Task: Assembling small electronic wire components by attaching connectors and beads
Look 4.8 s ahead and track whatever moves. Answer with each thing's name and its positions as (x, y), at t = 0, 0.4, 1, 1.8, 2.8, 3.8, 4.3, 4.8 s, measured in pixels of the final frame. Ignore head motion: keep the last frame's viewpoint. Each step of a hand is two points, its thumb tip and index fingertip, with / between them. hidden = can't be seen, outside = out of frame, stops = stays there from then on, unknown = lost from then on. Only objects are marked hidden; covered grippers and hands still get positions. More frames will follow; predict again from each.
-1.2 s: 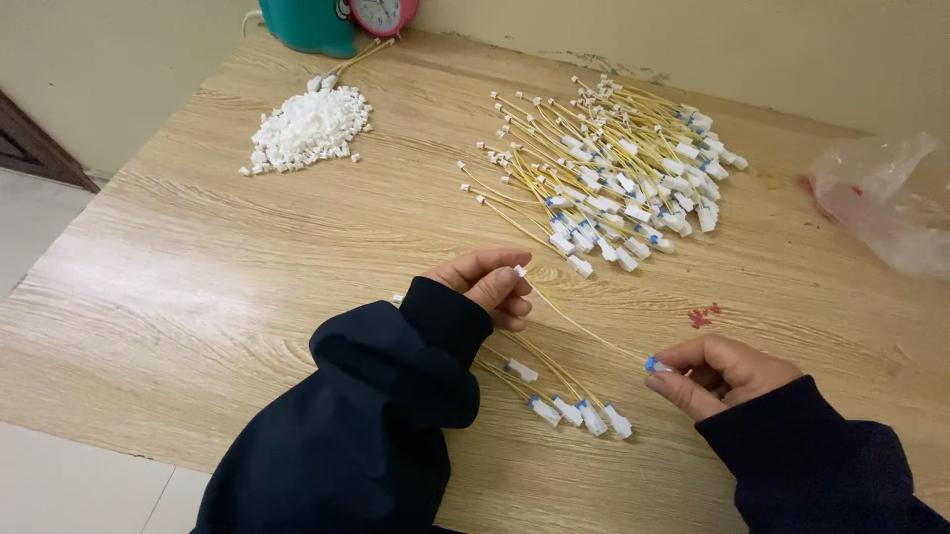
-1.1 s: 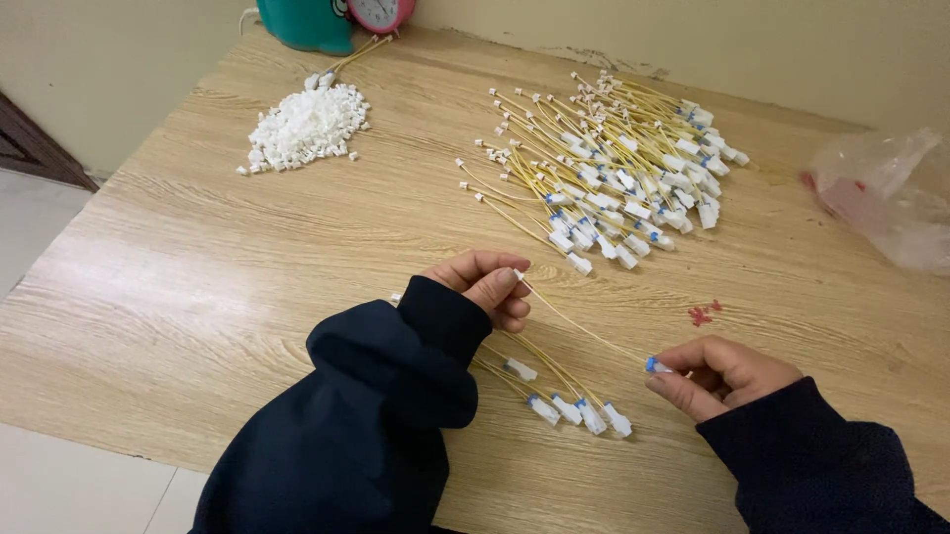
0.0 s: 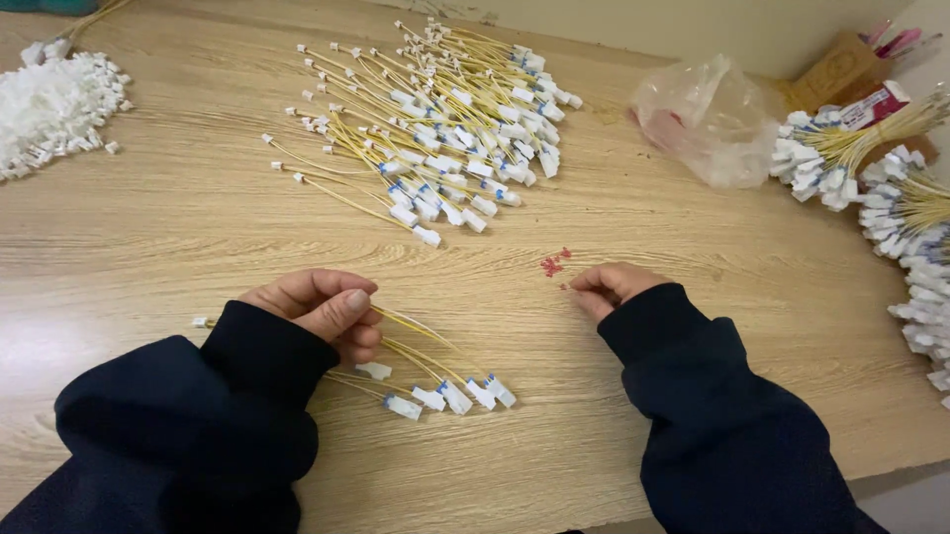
tiny red plastic bead: (564, 286) (560, 291) (561, 292) (462, 291) hidden hidden hidden hidden
left hand: (366, 297)/(368, 289) (371, 298)/(375, 296) (374, 302)/(378, 296) (382, 297)/(389, 289) (371, 281)/(380, 287) (363, 284)/(369, 288) (371, 295)/(376, 294) (363, 282)/(367, 265)
right hand: (578, 296)/(576, 284) (564, 291)/(561, 282) (564, 291)/(562, 279) (464, 281)/(464, 294) (365, 270)/(362, 281) (365, 299)/(344, 295) (366, 296)/(346, 306) (393, 300)/(379, 288)

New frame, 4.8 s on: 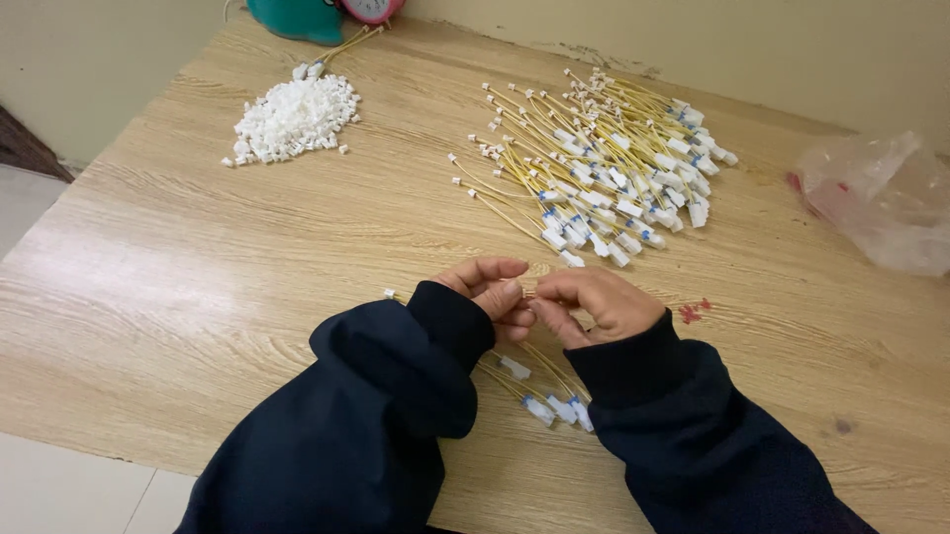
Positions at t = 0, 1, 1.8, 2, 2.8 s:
left hand: (519, 287)/(520, 274) (524, 291)/(518, 267) (522, 293)/(517, 264) (527, 304)/(527, 275) (517, 284)/(510, 242)
right hand: (549, 307)/(540, 294) (537, 303)/(533, 298) (540, 305)/(536, 287) (540, 324)/(539, 296) (529, 292)/(528, 278)

